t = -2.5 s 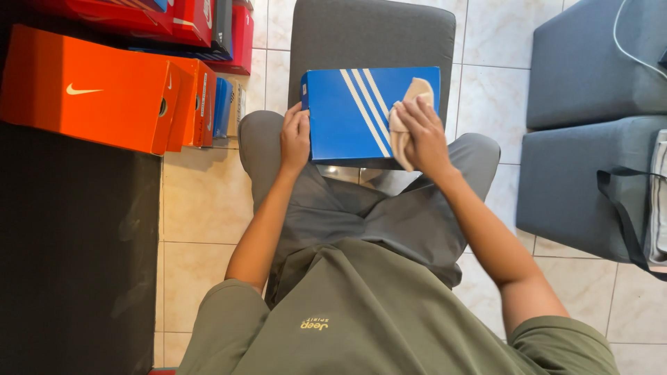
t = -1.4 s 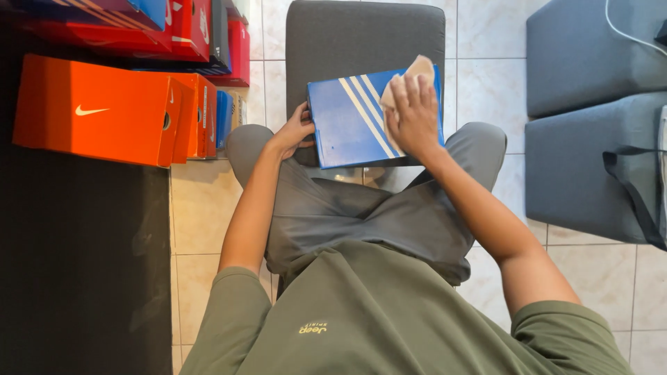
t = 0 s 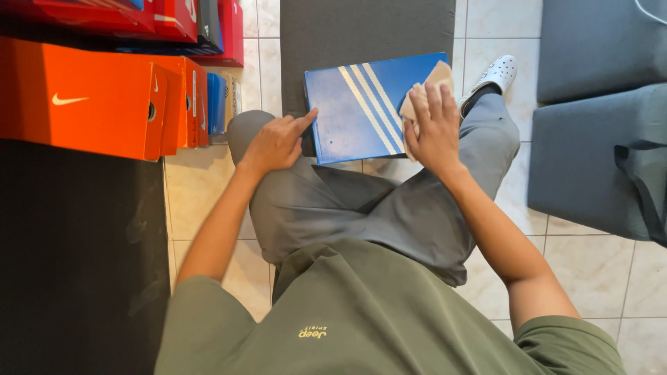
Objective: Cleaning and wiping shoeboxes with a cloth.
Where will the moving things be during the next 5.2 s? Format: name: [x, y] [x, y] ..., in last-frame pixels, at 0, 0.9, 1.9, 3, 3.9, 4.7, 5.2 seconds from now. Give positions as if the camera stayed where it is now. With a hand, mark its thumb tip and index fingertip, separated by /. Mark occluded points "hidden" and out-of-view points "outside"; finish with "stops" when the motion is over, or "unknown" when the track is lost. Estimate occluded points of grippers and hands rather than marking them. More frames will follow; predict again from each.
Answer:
blue shoebox with white stripes: [379, 108] [377, 107] [382, 106] [373, 113] [379, 121] stops
beige cloth: [427, 102] [400, 123] [364, 81] [431, 83] [420, 82] [460, 114] [416, 131]
left hand: [299, 139]/[312, 111] [297, 104]/[297, 102] [310, 120]/[306, 102] [310, 120]/[307, 105] [318, 120]/[315, 104] [313, 119]/[320, 101] [315, 109]/[311, 94]
right hand: [405, 118]/[409, 91] [384, 148]/[381, 120] [352, 101]/[347, 71] [412, 93]/[425, 64] [402, 103]/[407, 76] [460, 111]/[464, 94] [410, 146]/[406, 145]

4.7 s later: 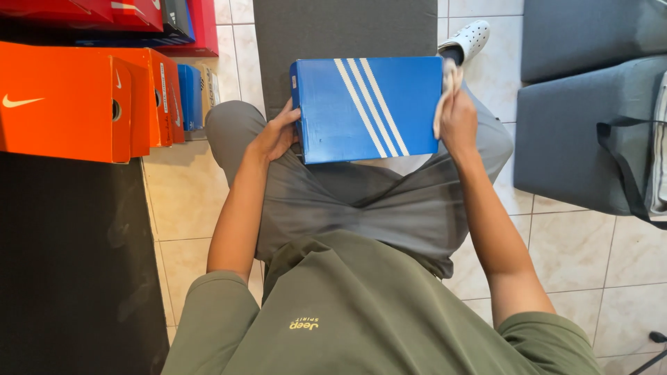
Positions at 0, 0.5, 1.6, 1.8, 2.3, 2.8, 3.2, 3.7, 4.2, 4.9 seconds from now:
blue shoebox with white stripes: [367, 109] [365, 110] [368, 122] [373, 122] [370, 120] [364, 120] [355, 102] [359, 106] [352, 100] [357, 113]
beige cloth: [448, 96] [404, 115] [306, 65] [303, 108] [438, 97] [439, 151] [419, 42] [406, 111] [401, 148] [395, 83]
left hand: [298, 107]/[305, 88] [299, 96]/[295, 81] [304, 112]/[288, 91] [291, 118]/[280, 98] [372, 96]/[374, 64] [374, 85]/[366, 71] [336, 98]/[318, 67] [331, 104]/[314, 79] [325, 105]/[304, 85] [335, 115]/[304, 78]
right hand: [448, 92]/[451, 75] [399, 130]/[395, 130] [296, 68]/[305, 62] [304, 137]/[311, 117] [428, 84]/[457, 69] [428, 145]/[444, 145] [408, 48]/[421, 54] [381, 108]/[411, 97] [383, 148]/[406, 135] [381, 99]/[398, 84]

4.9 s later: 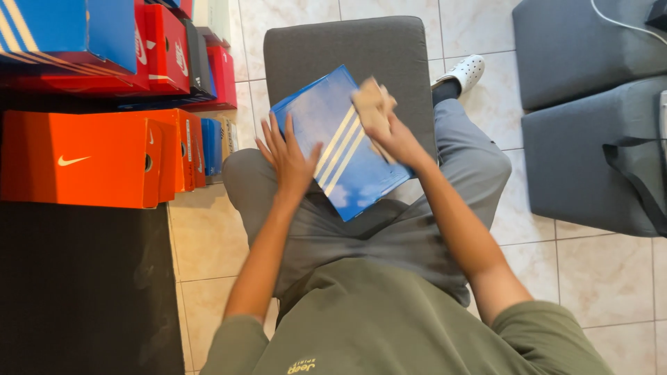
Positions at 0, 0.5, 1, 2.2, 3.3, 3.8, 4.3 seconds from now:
blue shoebox with white stripes: [342, 143] [331, 135] [335, 121] [336, 120] [348, 118] [355, 118] [359, 121]
beige cloth: [374, 112] [408, 112] [394, 163] [402, 192] [408, 117] [305, 145] [393, 97]
left hand: [322, 146]/[289, 116] [299, 118]/[267, 115] [282, 116]/[260, 127] [290, 95]/[271, 74] [320, 159]/[288, 160] [313, 176]/[305, 168] [304, 165]/[284, 156]
right hand: [362, 128]/[378, 113] [395, 118]/[418, 112] [378, 172]/[401, 157] [405, 176]/[408, 170] [392, 120]/[398, 114] [317, 162]/[305, 147] [391, 91]/[406, 93]

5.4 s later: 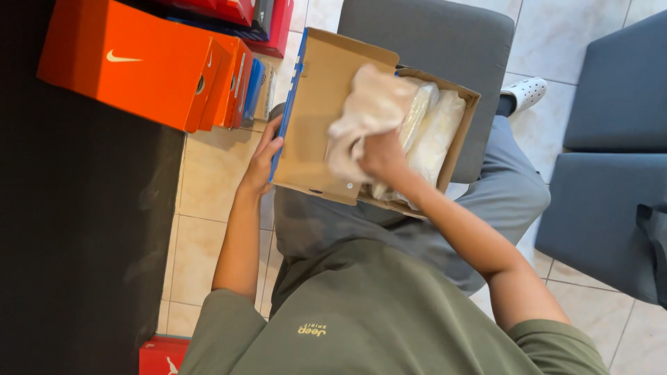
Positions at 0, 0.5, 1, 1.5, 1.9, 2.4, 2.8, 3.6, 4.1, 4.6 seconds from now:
beige cloth: [367, 120] [325, 116] [347, 73] [309, 150] [310, 156] [342, 83] [355, 137] [323, 87] [314, 137] [350, 84]
left hand: [283, 141]/[286, 115] [282, 140]/[287, 122] [280, 139]/[285, 120] [282, 141]/[289, 122] [284, 145]/[292, 128] [285, 147]/[288, 131] [285, 145]/[289, 130] [284, 146]/[288, 132] [282, 145]/[288, 130] [284, 143]/[289, 126]
right hand: [350, 139]/[353, 124] [309, 167]/[305, 133] [346, 98]/[342, 75] [305, 176]/[292, 165] [298, 185]/[288, 166] [332, 108]/[328, 72] [364, 163]/[361, 145] [294, 123]/[300, 98] [292, 178]/[301, 158] [335, 112]/[340, 74]

